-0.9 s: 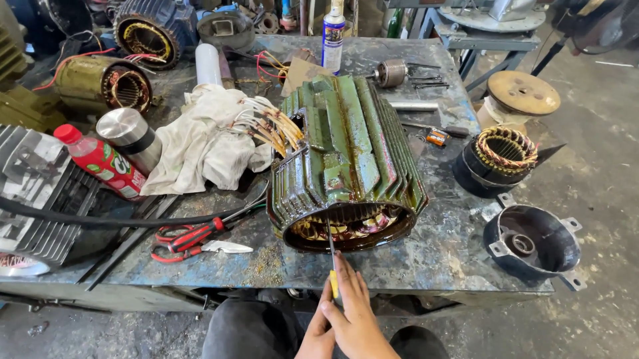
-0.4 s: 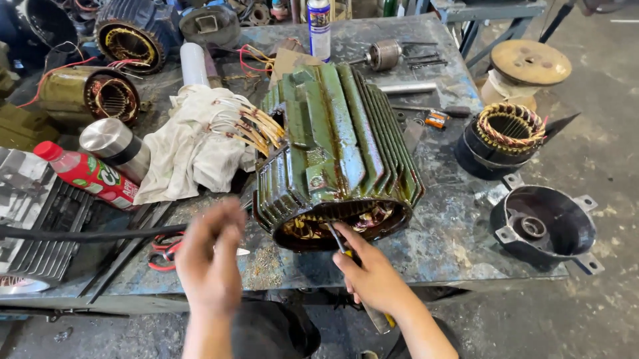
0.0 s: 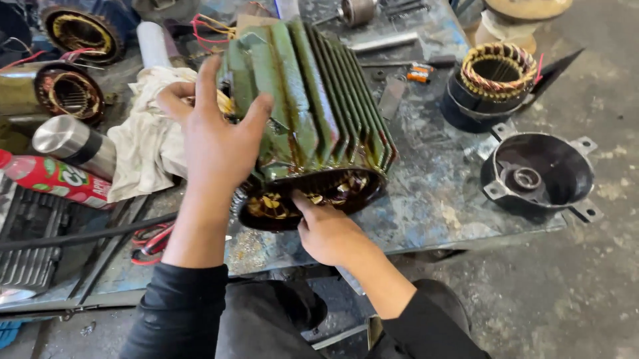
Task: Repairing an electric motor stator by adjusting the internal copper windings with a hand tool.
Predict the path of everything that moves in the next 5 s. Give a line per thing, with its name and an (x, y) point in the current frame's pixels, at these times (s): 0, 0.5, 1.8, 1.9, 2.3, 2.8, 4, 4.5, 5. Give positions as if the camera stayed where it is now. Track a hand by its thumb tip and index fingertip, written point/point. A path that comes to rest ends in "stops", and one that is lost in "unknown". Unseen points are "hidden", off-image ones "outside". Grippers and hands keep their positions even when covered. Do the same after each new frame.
metal scraper tool with yellow-grey handle: (344, 273) (338, 252) (338, 235) (343, 239) (339, 230) (329, 208) (338, 226) (349, 261) (345, 249)
left hand: (258, 96)/(215, 59) (276, 121)/(257, 69) (275, 115)/(257, 94) (274, 115)/(257, 95) (273, 112)/(263, 109) (270, 108)/(267, 109) (266, 111)/(253, 88) (264, 110)/(254, 83) (265, 110)/(252, 81)
right hand: (300, 220)/(293, 192) (295, 208)/(299, 202) (302, 202)/(311, 218) (300, 201)/(314, 223) (304, 199)/(308, 210) (301, 191)/(311, 195) (307, 205)/(315, 215) (307, 218)/(302, 210) (299, 212)/(306, 216)

